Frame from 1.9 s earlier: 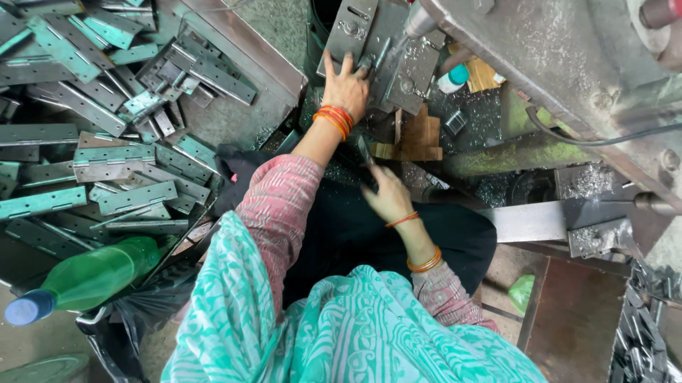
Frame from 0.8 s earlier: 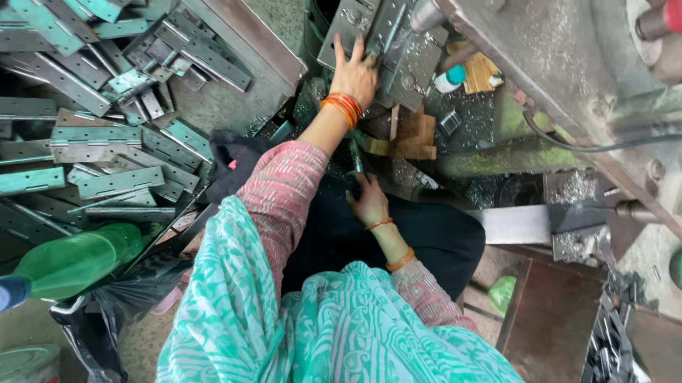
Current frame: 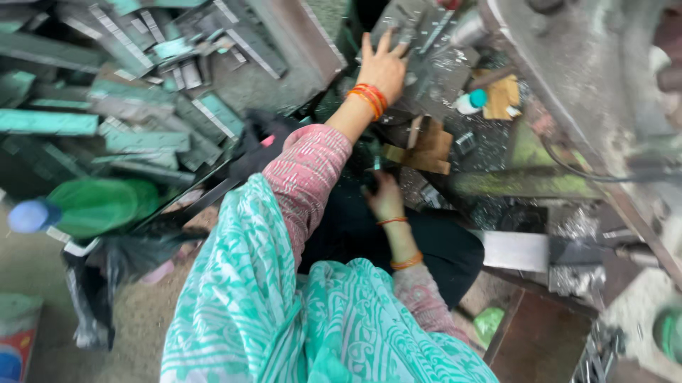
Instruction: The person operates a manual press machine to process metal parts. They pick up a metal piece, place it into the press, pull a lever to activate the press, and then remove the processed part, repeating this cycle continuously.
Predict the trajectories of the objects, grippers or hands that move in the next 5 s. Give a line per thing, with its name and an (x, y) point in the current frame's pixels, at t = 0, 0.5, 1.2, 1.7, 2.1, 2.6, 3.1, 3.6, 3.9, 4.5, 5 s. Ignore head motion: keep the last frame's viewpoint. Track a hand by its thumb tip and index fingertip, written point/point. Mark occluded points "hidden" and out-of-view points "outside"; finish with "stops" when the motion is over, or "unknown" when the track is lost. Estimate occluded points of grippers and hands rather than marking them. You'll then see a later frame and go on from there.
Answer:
metal press lever with black knob: (376, 163) (370, 139) (368, 140) (382, 144) (388, 145) (383, 151) (385, 151) (376, 163) (381, 152) (381, 151) (378, 161)
steel hinge with holes: hidden hidden (182, 109) (376, 68) (421, 47) (430, 46) (425, 56) (425, 55) (433, 49) (434, 45) (439, 44)
left hand: (403, 78)/(407, 53) (214, 123)/(216, 112) (183, 131)/(191, 115) (348, 91)/(366, 73) (382, 101)/(394, 87) (387, 99)/(407, 88) (398, 92)/(393, 85) (403, 86)/(400, 80) (412, 78)/(409, 75) (411, 76)/(412, 62) (414, 72)/(415, 59)
right hand: (364, 186)/(372, 168) (374, 159)/(378, 145) (373, 162)/(377, 149) (378, 165)/(384, 151) (380, 166)/(386, 151) (371, 184)/(381, 164) (374, 181)/(383, 161) (363, 188)/(373, 168) (370, 181)/(380, 163) (374, 181)/(383, 165) (362, 193)/(370, 174)

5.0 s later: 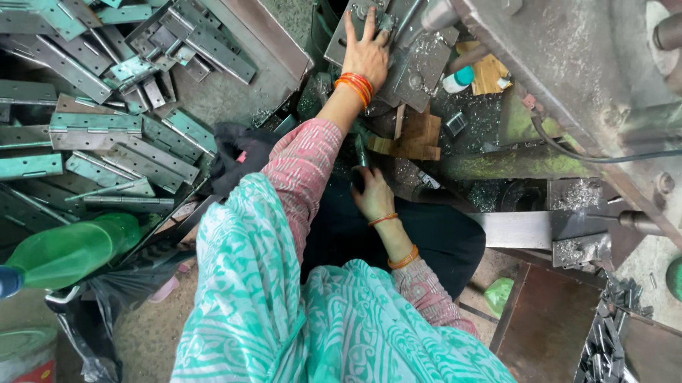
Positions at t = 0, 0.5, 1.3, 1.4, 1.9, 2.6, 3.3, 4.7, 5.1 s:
metal press lever with black knob: (361, 157) (360, 157) (368, 148) (367, 148) (364, 143) (371, 152) (370, 142) (360, 162) (367, 144)
steel hinge with holes: (406, 21) (401, 21) (408, 17) (406, 26) (384, 78) (425, 87) (390, 56) (404, 24) (403, 22)
left hand: (384, 57)/(383, 42) (378, 62)/(374, 57) (385, 59)/(381, 52) (380, 71)/(374, 63) (361, 103)/(358, 94) (389, 68)/(389, 50) (369, 100)/(368, 79) (380, 61)/(379, 56) (377, 64)/(375, 55)
right hand: (350, 192)/(356, 171) (352, 188)/(359, 166) (361, 181)/(369, 156) (361, 180)/(368, 156) (359, 174)/(366, 154) (424, 109)/(433, 103) (368, 169)/(377, 143) (353, 190)/(358, 170) (365, 176)/(371, 157)

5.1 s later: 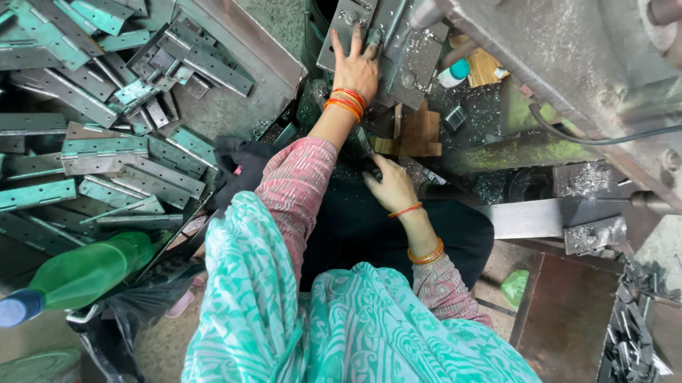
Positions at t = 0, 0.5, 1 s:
metal press lever with black knob: (365, 147) (361, 160) (347, 135)
steel hinge with holes: (394, 26) (392, 12) (365, 14)
left hand: (372, 68)/(370, 60) (374, 63)/(369, 50) (205, 142)/(197, 130)
right hand: (365, 178)/(371, 159) (354, 190)/(357, 169) (359, 156)/(361, 140)

